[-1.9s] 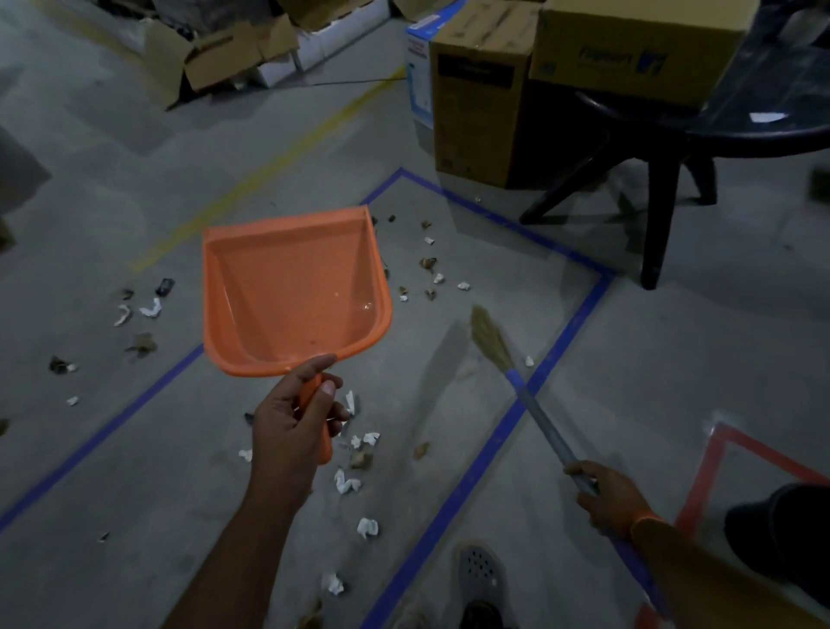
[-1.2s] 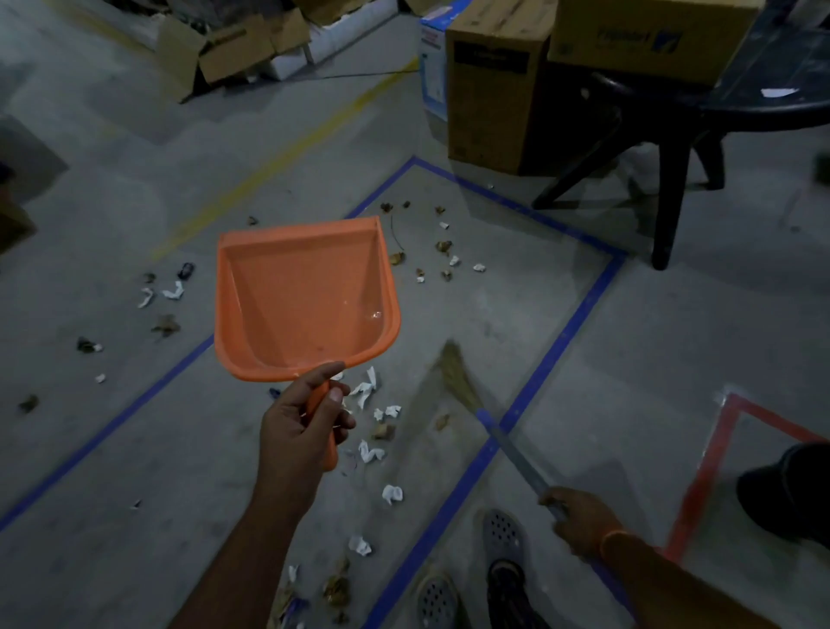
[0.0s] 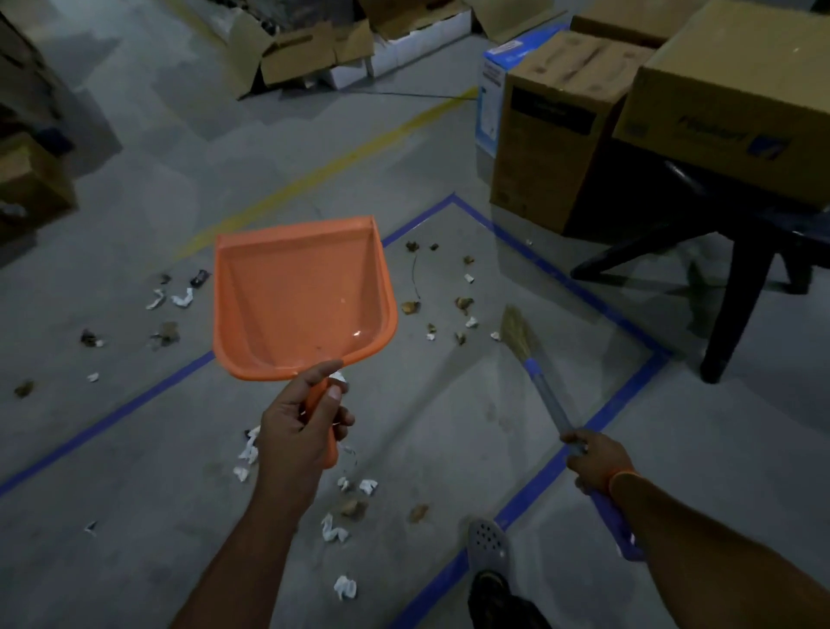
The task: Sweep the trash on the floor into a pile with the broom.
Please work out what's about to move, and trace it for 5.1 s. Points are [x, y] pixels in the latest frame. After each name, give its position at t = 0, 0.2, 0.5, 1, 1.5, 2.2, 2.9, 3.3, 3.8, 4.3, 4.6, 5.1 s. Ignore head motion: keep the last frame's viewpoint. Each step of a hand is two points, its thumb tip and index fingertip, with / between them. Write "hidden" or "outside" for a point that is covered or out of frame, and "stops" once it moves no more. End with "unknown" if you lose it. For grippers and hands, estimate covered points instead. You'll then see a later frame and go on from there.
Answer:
orange dustpan: [303, 301] [324, 258] [327, 218] [327, 189] [280, 171] [300, 137] [280, 155] [278, 164] [267, 159] [307, 178] [320, 223] [385, 238]
grass broom with grey and blue handle: [565, 428] [539, 411] [497, 397] [544, 337] [434, 332] [524, 257] [446, 300] [470, 291] [444, 309] [497, 320] [494, 376] [537, 331]
left hand: [334, 389]/[339, 366] [355, 346]/[359, 322] [360, 303]/[362, 281] [360, 262]/[361, 243] [318, 234]/[317, 218] [334, 196]/[334, 176] [322, 212]/[319, 197] [324, 220]/[320, 205] [313, 220]/[310, 202] [345, 241]/[345, 223] [363, 286]/[363, 266] [421, 304]/[422, 284]
right hand: [575, 464]/[565, 444] [565, 448]/[550, 432] [543, 433]/[525, 420] [563, 367]/[551, 354] [471, 347]/[456, 341] [543, 276]/[533, 269] [472, 320]/[458, 312] [500, 306]/[485, 301] [474, 331]/[459, 323] [525, 347]/[512, 337] [531, 400]/[516, 396] [571, 365]/[555, 355]

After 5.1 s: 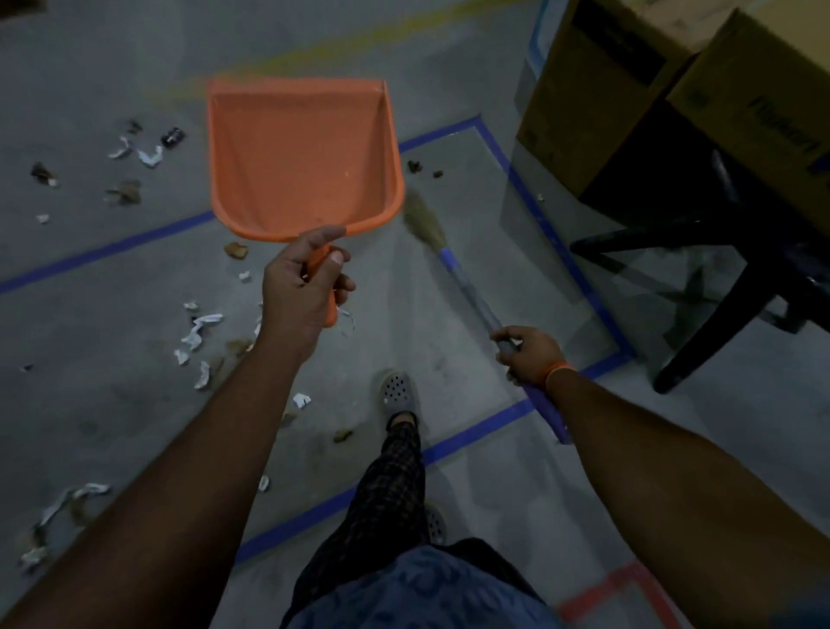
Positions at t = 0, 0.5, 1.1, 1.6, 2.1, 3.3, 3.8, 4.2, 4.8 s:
orange dustpan: [305, 162] [354, 78] [333, 48] [336, 29] [312, 42] [291, 30] [226, 67] [136, 111] [133, 129]
grass broom with grey and blue handle: [484, 313] [553, 232] [478, 213] [526, 167] [470, 178] [517, 182] [431, 178] [323, 198] [381, 193]
left hand: [337, 257]/[343, 233] [371, 163]/[378, 147] [361, 123]/[361, 107] [369, 106]/[369, 87] [346, 114]/[346, 99] [330, 102]/[329, 88] [280, 133]/[275, 118] [205, 169]/[197, 152] [217, 185]/[205, 170]
right hand: [505, 359]/[494, 344] [557, 261]/[550, 249] [510, 238]/[496, 234] [545, 197]/[536, 190] [494, 199]/[481, 196] [525, 207]/[519, 202] [450, 201]/[441, 196] [354, 209]/[341, 210] [410, 210]/[397, 208]

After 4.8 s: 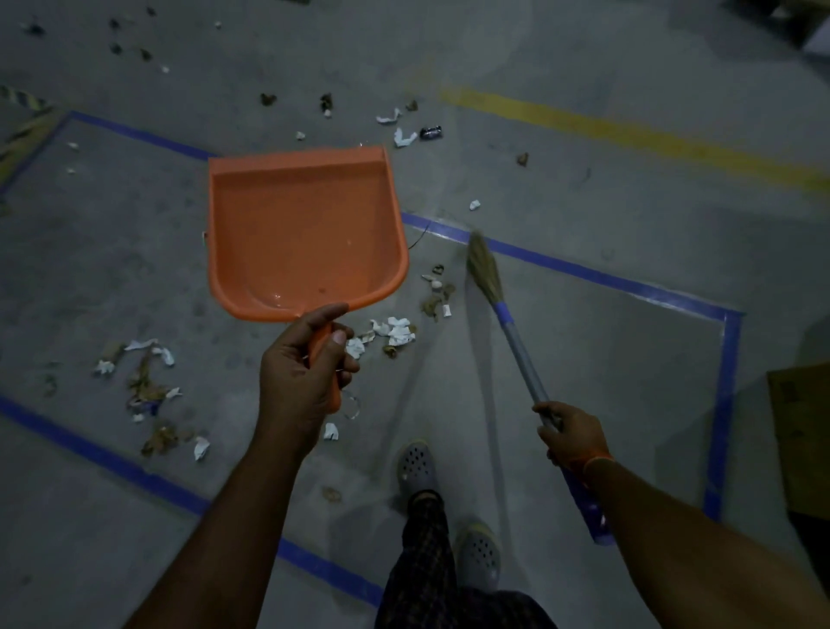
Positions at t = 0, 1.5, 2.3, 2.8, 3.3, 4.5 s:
orange dustpan: [307, 235] [340, 77] outside outside outside outside
grass broom with grey and blue handle: [534, 384] [491, 250] [607, 146] [490, 114] [404, 120] [388, 69]
small black wrapper: [431, 132] [431, 132] [431, 132] [411, 34] outside outside
left hand: [340, 334]/[343, 310] [371, 154]/[373, 133] [442, 48]/[446, 25] [379, 36]/[378, 21] [328, 29]/[324, 11] outside
right hand: [548, 432]/[538, 414] [520, 281]/[507, 274] [617, 172]/[607, 166] [512, 132]/[500, 132] [447, 127]/[435, 130] [422, 67]/[410, 73]

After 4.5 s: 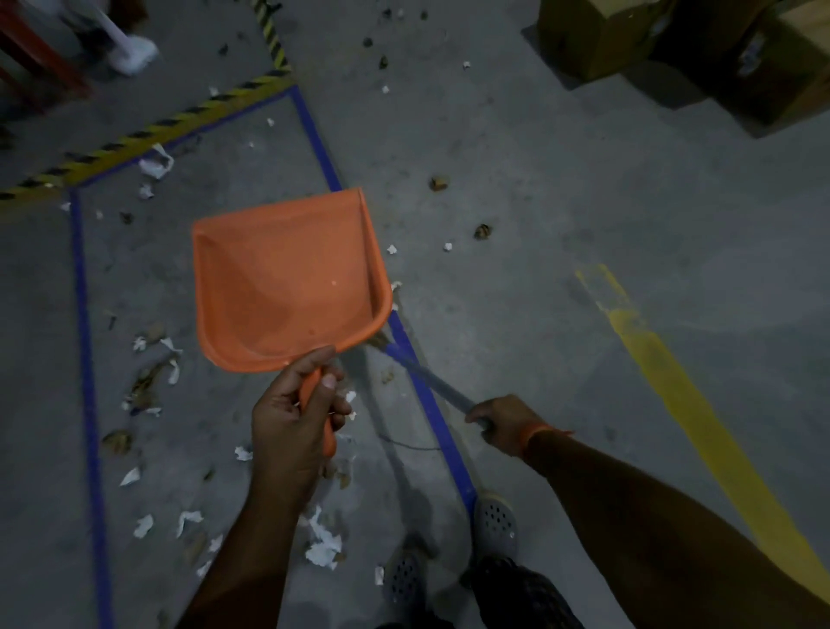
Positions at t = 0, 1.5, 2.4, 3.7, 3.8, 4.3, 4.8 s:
orange dustpan: [290, 281] [207, 124] outside outside outside outside outside
grass broom with grey and blue handle: [447, 393] [401, 280] [418, 188] [476, 9] [463, 13] [410, 11] outside
left hand: [329, 376]/[331, 352] [256, 204]/[254, 184] [303, 56]/[301, 33] outside outside outside outside
right hand: [486, 433]/[471, 418] [440, 307]/[430, 300] [466, 204]/[453, 205] [483, 27]/[480, 25] [473, 28]/[469, 27] [438, 12]/[432, 20] outside

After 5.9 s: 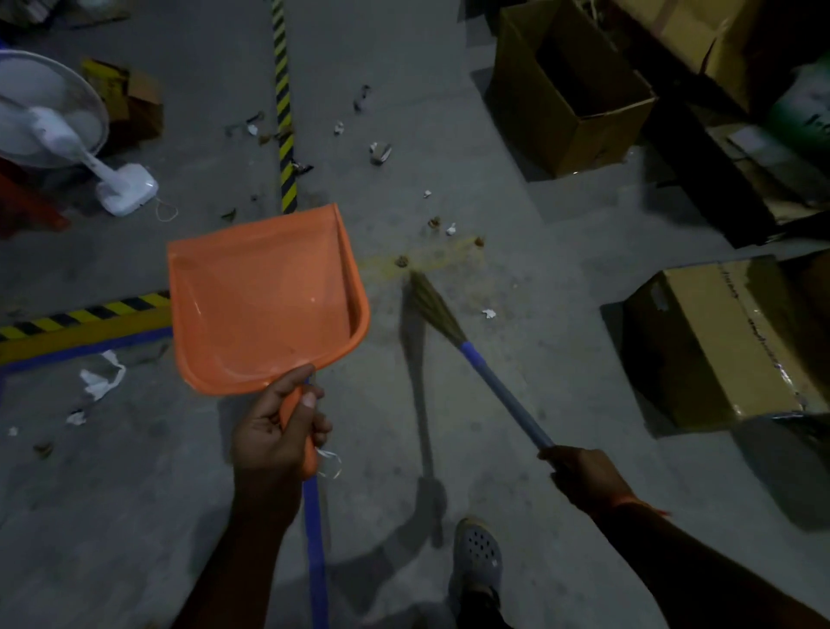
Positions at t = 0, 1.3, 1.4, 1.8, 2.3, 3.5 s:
orange dustpan: [267, 301] [265, 189] [261, 182] [228, 170] [243, 193] [314, 34]
grass broom with grey and blue handle: [520, 415] [527, 285] [506, 288] [404, 331] [508, 263] [509, 160]
left hand: [309, 398]/[312, 370] [303, 267]/[304, 245] [299, 258]/[299, 235] [278, 238]/[276, 223] [310, 260]/[304, 243] [363, 89]/[357, 76]
right hand: [558, 479]/[544, 459] [541, 319]/[534, 310] [526, 318]/[518, 312] [452, 351]/[438, 350] [542, 296]/[529, 287] [536, 179]/[525, 177]

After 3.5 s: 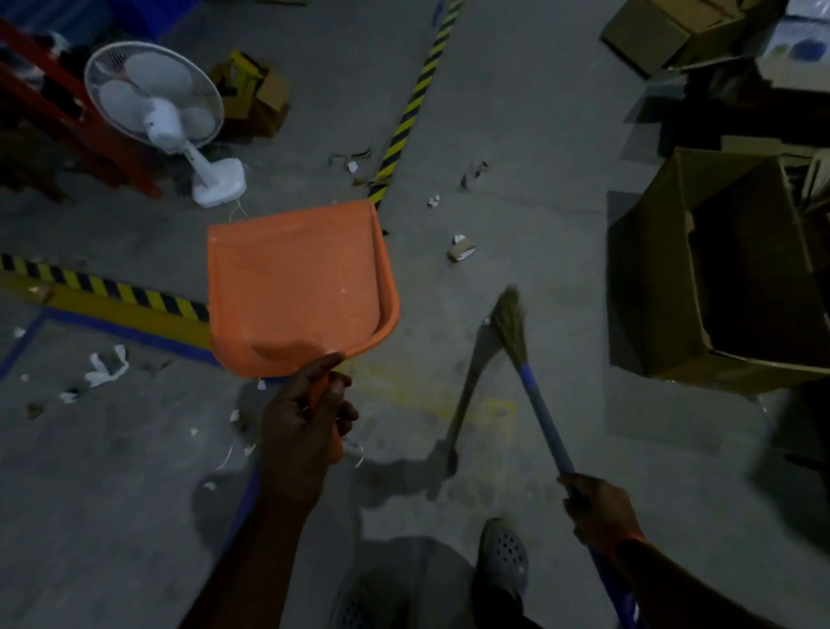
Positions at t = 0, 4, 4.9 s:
orange dustpan: [302, 291] [190, 311] [141, 192]
grass broom with grey and blue handle: [555, 445] [483, 324] [421, 240]
left hand: [337, 384]/[339, 360] [280, 361]/[270, 345] [226, 254]/[218, 231]
right hand: [575, 507]/[564, 484] [529, 344]/[512, 338] [454, 257]/[441, 253]

